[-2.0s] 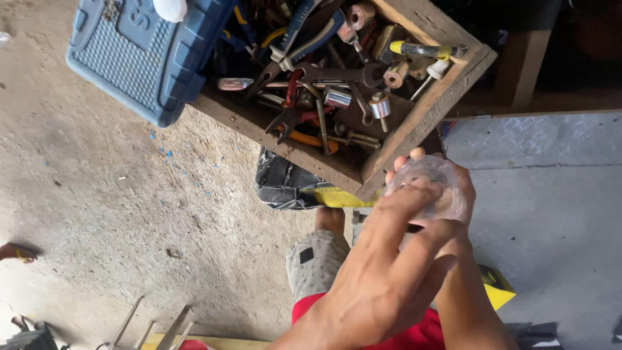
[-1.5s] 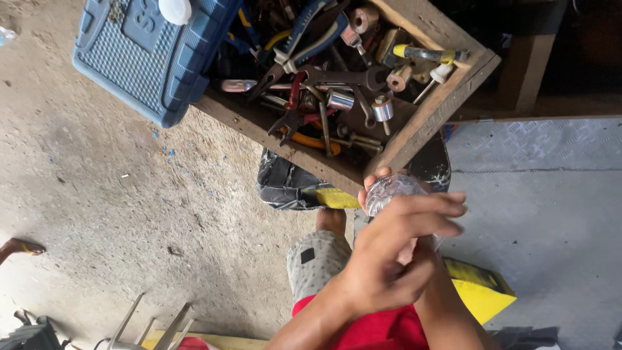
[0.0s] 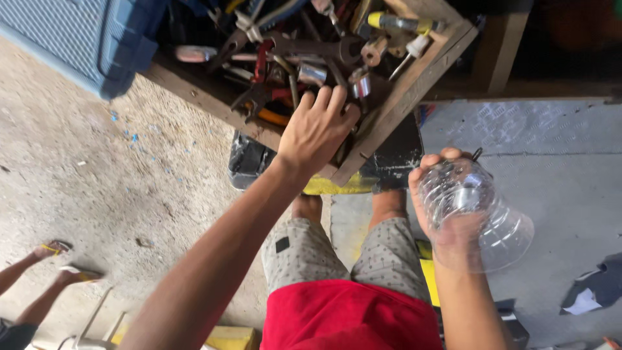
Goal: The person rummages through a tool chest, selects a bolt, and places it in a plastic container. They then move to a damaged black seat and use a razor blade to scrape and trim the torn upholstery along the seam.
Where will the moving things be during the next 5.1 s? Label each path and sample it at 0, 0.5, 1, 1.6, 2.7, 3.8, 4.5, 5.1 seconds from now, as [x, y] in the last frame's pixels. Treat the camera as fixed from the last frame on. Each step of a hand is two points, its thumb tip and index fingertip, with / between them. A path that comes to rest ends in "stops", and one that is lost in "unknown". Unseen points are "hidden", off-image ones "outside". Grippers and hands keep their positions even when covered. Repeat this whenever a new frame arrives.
clear plastic container: [469, 214] [456, 207] [449, 208] [447, 196] [453, 204] [461, 197] [412, 183] [390, 190]
handful of steel bolts: hidden hidden hidden hidden [293, 112] [304, 96] [337, 160] [384, 185]
left hand: [334, 127]/[346, 109] [322, 105]/[335, 91] [326, 108]/[339, 100] [353, 107]/[375, 85] [301, 125]/[291, 122] [304, 97]/[295, 88] [318, 160]/[333, 137] [397, 246]/[404, 184]
right hand: [478, 168]/[458, 160] [460, 165]/[442, 154] [453, 169]/[437, 157] [455, 164]/[433, 149] [460, 169]/[434, 154] [466, 165]/[441, 147] [431, 150]/[403, 138] [416, 153]/[400, 153]

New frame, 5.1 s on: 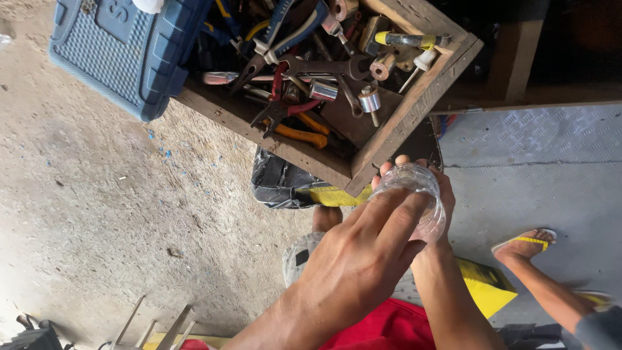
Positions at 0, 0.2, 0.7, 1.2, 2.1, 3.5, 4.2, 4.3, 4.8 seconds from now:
clear plastic container: [412, 201] [421, 209] [450, 207] [439, 192] [446, 208] [422, 201] [433, 206] [440, 202] [456, 190]
handful of steel bolts: [407, 198] [416, 202] [434, 210] [426, 194] [431, 212] hidden hidden hidden hidden
left hand: [418, 248]/[422, 197] [410, 269]/[427, 232] [333, 113]/[326, 79] [397, 217]/[400, 202] [324, 86]/[301, 65] [440, 246]/[413, 205] [351, 161]/[350, 148] [323, 113]/[312, 101] [304, 94]/[298, 95]
right hand: [435, 168]/[421, 168] [436, 171]/[423, 169] [456, 176]/[442, 166] [458, 156]/[441, 152] [450, 165]/[439, 164] [442, 158]/[430, 157] [441, 159]/[431, 156] [446, 155]/[436, 153] [466, 148]/[456, 145]

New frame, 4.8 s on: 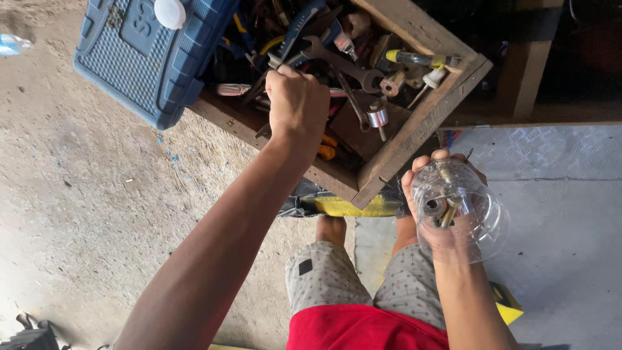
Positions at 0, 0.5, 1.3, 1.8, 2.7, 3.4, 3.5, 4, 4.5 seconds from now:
clear plastic container: [458, 209] [453, 201] [463, 228] [455, 204] [458, 224] [433, 186] [428, 193] [437, 195] [447, 191]
chrome cylinder with bolt stem: [378, 116] [378, 116] [380, 112] [407, 193] [470, 225] [440, 181] [436, 188] [450, 189] [459, 180]
chrome cylinder with rusty end: [393, 85] [393, 85] [393, 85] [393, 85] [398, 86] [454, 217] [418, 221] [418, 218] [426, 208]
left hand: [304, 104]/[298, 105] [351, 181]/[347, 171] [371, 131]/[391, 106] [406, 200]/[411, 167] [405, 101]/[394, 69] [462, 276]/[436, 212] [431, 257]/[390, 195] [381, 28]/outside [385, 7]/outside
right hand: [469, 165]/[459, 162] [470, 158]/[461, 156] [477, 183]/[465, 178] [476, 169]/[461, 163] [476, 178]/[466, 175] [455, 139]/[436, 136] [450, 143]/[436, 138] [454, 145]/[444, 142] [469, 153]/[454, 144]

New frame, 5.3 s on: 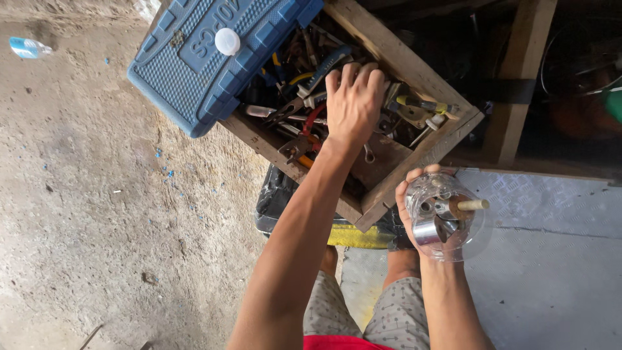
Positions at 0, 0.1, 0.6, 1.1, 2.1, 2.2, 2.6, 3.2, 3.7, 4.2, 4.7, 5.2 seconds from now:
clear plastic container: [447, 216] [447, 215] [414, 221] [413, 231] [419, 226] [418, 228] [423, 231] stops
chrome cylinder with bolt stem: [461, 207] [461, 207] [426, 227] [428, 231] [439, 227] [438, 227] [438, 232] [442, 231] [438, 234] stops
chrome cylinder with rusty end: [429, 230] [429, 230] [414, 241] [399, 251] [408, 246] [407, 247] [409, 251] [411, 252] [409, 254] stops
chrome cylinder with rusty end: hidden [380, 80] [417, 260] [436, 253] [446, 250] [445, 251] [445, 254] [449, 256] [445, 258] stops
hex-head steel bolt: hidden hidden hidden hidden hidden hidden hidden [308, 106] [325, 111] [328, 123] [333, 135] [326, 133]
left hand: [394, 67]/[385, 58] [394, 74]/[381, 60] [432, 269]/[409, 259] [319, 124]/[314, 116] [310, 27]/[299, 19] [318, 20]/[297, 17] [295, 12]/[290, 7] [309, 117]/[302, 96] [317, 125]/[320, 99] [326, 137]/[326, 114] [322, 144]/[335, 129] [321, 144]/[340, 140]
right hand: [467, 190]/[449, 176] [467, 194]/[444, 176] [430, 188]/[419, 185] [419, 184]/[406, 182] [430, 185]/[419, 178] [427, 183]/[418, 178] [431, 189]/[421, 182] [435, 190]/[422, 183] stops

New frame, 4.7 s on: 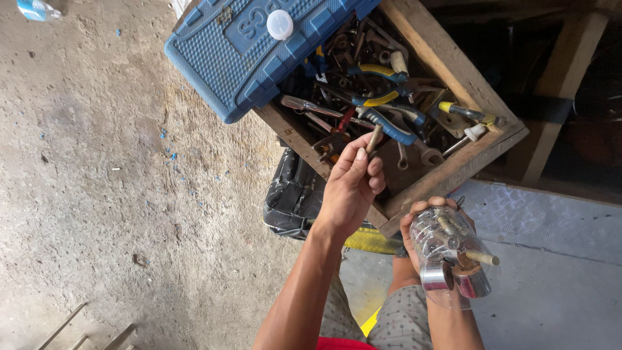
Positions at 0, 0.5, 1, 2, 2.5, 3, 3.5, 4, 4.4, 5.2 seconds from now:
clear plastic container: [448, 254] [451, 254] [450, 259] [451, 259] [460, 261] [471, 255] [471, 249] [467, 245] stops
chrome cylinder with bolt stem: [467, 258] [470, 259] [466, 264] [462, 269] [477, 270] [487, 258] [483, 249] stops
chrome cylinder with rusty end: [436, 276] [439, 277] [434, 280] [433, 284] [443, 283] [455, 276] [451, 267] stops
chrome cylinder with rusty end: [472, 282] [474, 283] [471, 288] [468, 293] [481, 293] [493, 283] [489, 273] stops
hex-head steel bolt: [373, 142] [366, 139] [363, 146] [371, 124] [371, 140] [370, 158] [369, 178] [395, 223] [402, 248] [366, 191]
long rusty bolt: hidden hidden hidden hidden hidden hidden [424, 202] [435, 219] [455, 234] hidden
left hand: [361, 150]/[375, 137] [360, 151]/[378, 148] [363, 158]/[374, 165] [369, 131]/[372, 144] [378, 24]/[358, 30] [380, 34]/[378, 22] [407, 185]/[409, 171] [430, 225]/[443, 190] [452, 250]/[465, 219] [351, 166]/[398, 149]
right hand: [464, 210]/[454, 204] [467, 213]/[457, 204] [460, 209]/[452, 204] [466, 216]/[459, 211] [476, 216]/[469, 211] [482, 211]/[476, 205] [483, 207]/[466, 199] [480, 206]/[464, 194] [479, 206]/[461, 194] [470, 207]/[457, 197]

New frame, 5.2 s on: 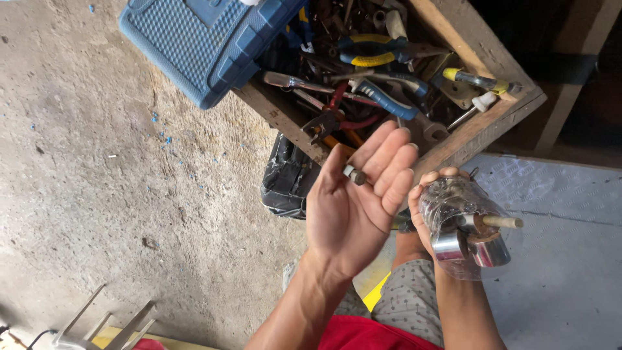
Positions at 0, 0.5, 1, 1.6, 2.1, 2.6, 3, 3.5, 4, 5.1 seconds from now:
clear plastic container: [465, 226] [468, 231] [464, 236] [458, 234] [466, 234] [458, 237] [459, 239] [456, 237] [453, 241] [447, 255]
chrome cylinder with bolt stem: [484, 225] [486, 229] [478, 234] [470, 232] [482, 244] [475, 241] [473, 245] [468, 246] [465, 250] [460, 272]
chrome cylinder with rusty end: [450, 246] [450, 251] [444, 254] [446, 253] hidden hidden hidden hidden [433, 265] hidden
chrome cylinder with rusty end: [489, 250] [490, 256] [483, 259] [477, 257] [492, 272] [480, 269] [478, 270] [474, 270] [472, 274] [469, 301]
hex-head steel bolt: [354, 175] [358, 179] [365, 220] [425, 263] [488, 268] [466, 267] [456, 297] [456, 287] [410, 285] [449, 291]
left hand: [336, 147]/[388, 125] [333, 158]/[378, 160] [397, 207]/[406, 203] [454, 282]/[442, 257] [462, 306]/[485, 280] [464, 294]/[463, 252] [457, 290]/[454, 278] [465, 303]/[451, 278] [424, 295]/[411, 291] [469, 326]/[465, 305]
right hand: [473, 183]/[458, 173] [480, 193]/[462, 179] [480, 192]/[462, 185] [471, 185]/[465, 182] [475, 190]/[460, 185] [470, 188]/[460, 189] [470, 191]/[462, 187] [467, 190]/[460, 187] [472, 191]/[466, 188] [463, 203]/[456, 203]

